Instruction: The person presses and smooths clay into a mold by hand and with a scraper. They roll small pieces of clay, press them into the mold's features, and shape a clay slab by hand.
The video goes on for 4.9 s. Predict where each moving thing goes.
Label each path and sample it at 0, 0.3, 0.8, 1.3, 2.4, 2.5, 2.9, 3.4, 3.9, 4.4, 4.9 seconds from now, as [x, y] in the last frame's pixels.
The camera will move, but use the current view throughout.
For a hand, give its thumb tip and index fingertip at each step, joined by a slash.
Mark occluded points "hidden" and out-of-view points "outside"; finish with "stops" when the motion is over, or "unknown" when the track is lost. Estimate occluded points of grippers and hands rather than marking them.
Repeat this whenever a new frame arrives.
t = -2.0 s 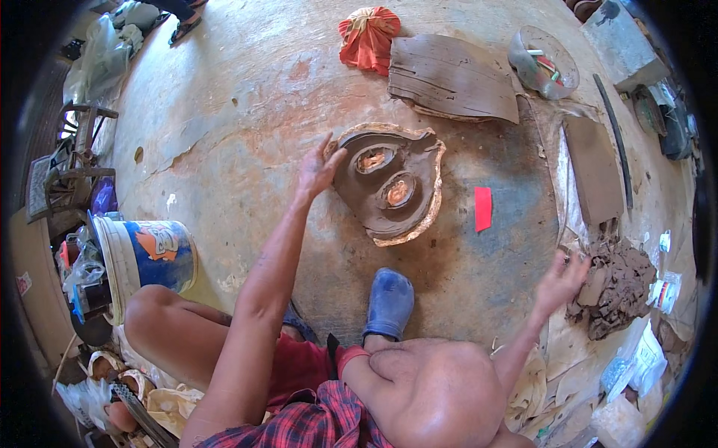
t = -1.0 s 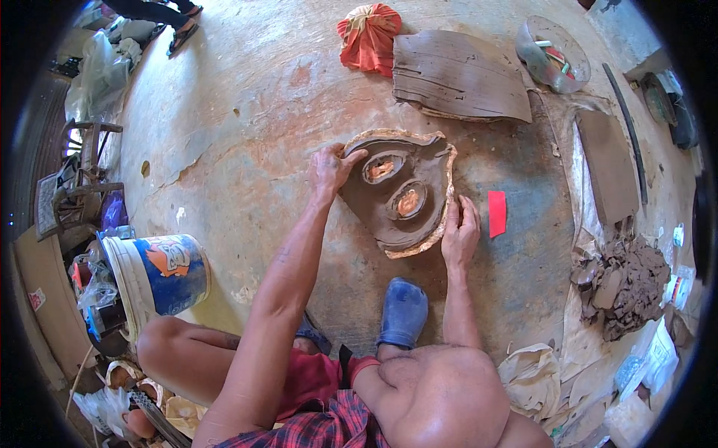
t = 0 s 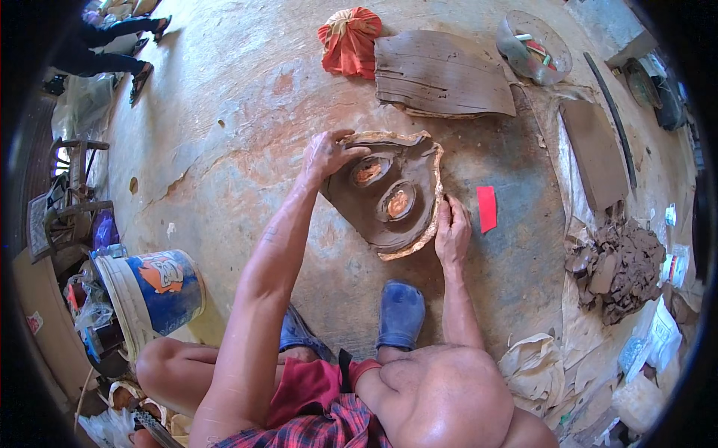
clay-lined mold with two oval holes: [386, 192] [383, 191] [389, 195] [387, 194] [387, 197] [387, 196] [386, 196] [385, 196] [389, 198] [396, 202] [397, 198]
left hand: [368, 150]/[349, 139] [374, 149]/[355, 137] [398, 158]/[379, 139] [406, 160]/[380, 142] [407, 161]/[382, 140] [407, 160]/[381, 140] [408, 160]/[381, 140] [407, 161]/[382, 141] [400, 159]/[377, 142] [397, 141]/[384, 139] [393, 135]/[387, 135]
right hand: [442, 203]/[448, 197] [440, 202]/[445, 196] [440, 203]/[447, 197] [440, 197]/[449, 189] [462, 130]/[462, 128] [459, 140]/[458, 136] [427, 159]/[441, 151] [460, 144]/[459, 139] [437, 151]/[434, 146] [425, 169]/[421, 162] [425, 157]/[417, 150]

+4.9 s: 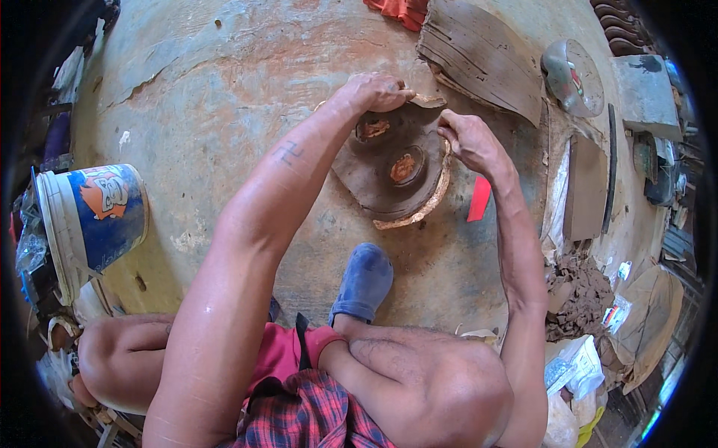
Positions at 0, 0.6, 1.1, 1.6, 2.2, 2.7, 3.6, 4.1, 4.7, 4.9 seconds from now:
clay-lined mold with two oval holes: [389, 158] [387, 154] [385, 156] [380, 151] [300, 118] [246, 92] [253, 92] stops
wide streaked clay slab: [481, 57] [481, 57] [481, 57] [481, 57] [481, 57] [481, 57] [481, 57] [485, 57] [416, 161] [414, 169]
tan plaster mold: [461, 90] [461, 90] [461, 90] [461, 90] [461, 90] hidden hidden [456, 93] [440, 98] [437, 103]
left hand: [411, 93]/[401, 89] [399, 87]/[393, 87] [359, 95]/[353, 97] [327, 108]/[326, 110] [266, 78]/[265, 84] [210, 65]/[209, 52] [445, 44]/[427, 37] [443, 57]/[426, 39] [361, 181]/[334, 147] [352, 153]/[334, 130]
right hand: [441, 128]/[434, 118] [441, 193]/[429, 169] [412, 223]/[406, 206] [597, 264]/[601, 259] [561, 283]/[567, 284] [494, 217]/[515, 202] [527, 113]/[531, 116] [521, 101]/[534, 110] [481, 233]/[485, 224] [500, 216]/[485, 205]

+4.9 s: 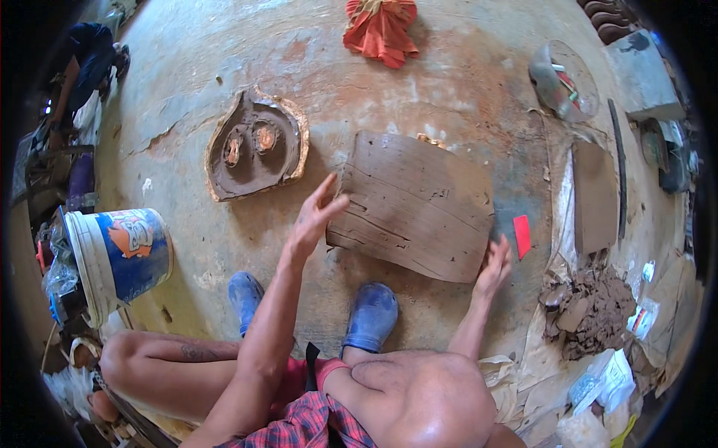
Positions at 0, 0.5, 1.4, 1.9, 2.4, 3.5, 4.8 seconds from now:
wide streaked clay slab: [413, 207] [422, 208] [419, 209] [436, 212] [444, 213] [426, 215] [434, 211]
left hand: [352, 198]/[339, 175] [385, 162]/[384, 138] [363, 194]/[356, 154] [382, 199]/[370, 145] [368, 203]/[366, 152] [340, 174]/[346, 159] [345, 197]/[349, 185]
right hand: [507, 243]/[494, 234] [479, 190]/[490, 176] [473, 230]/[497, 212] [431, 221]/[455, 162] [404, 189]/[435, 141] [370, 184]/[372, 163] [374, 132]/[432, 117]

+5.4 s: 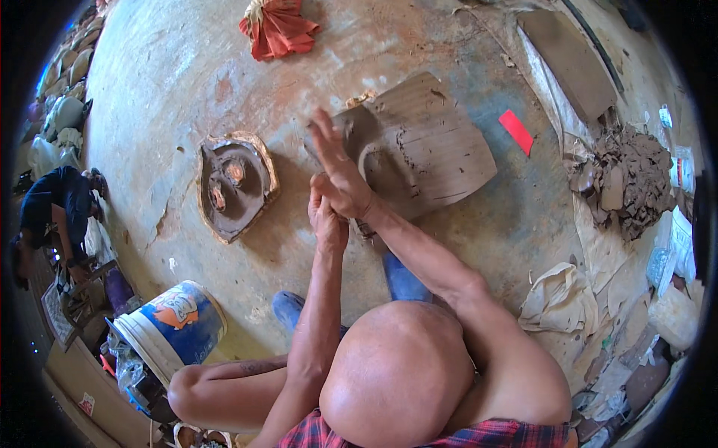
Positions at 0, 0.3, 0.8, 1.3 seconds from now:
left hand: [333, 182]/[330, 170] [324, 176]/[321, 157] [322, 163]/[326, 152] [326, 173]/[325, 159]
right hand: [312, 194]/[306, 125] [321, 209]/[308, 156] [342, 200]/[345, 134] [423, 158]/[461, 112]

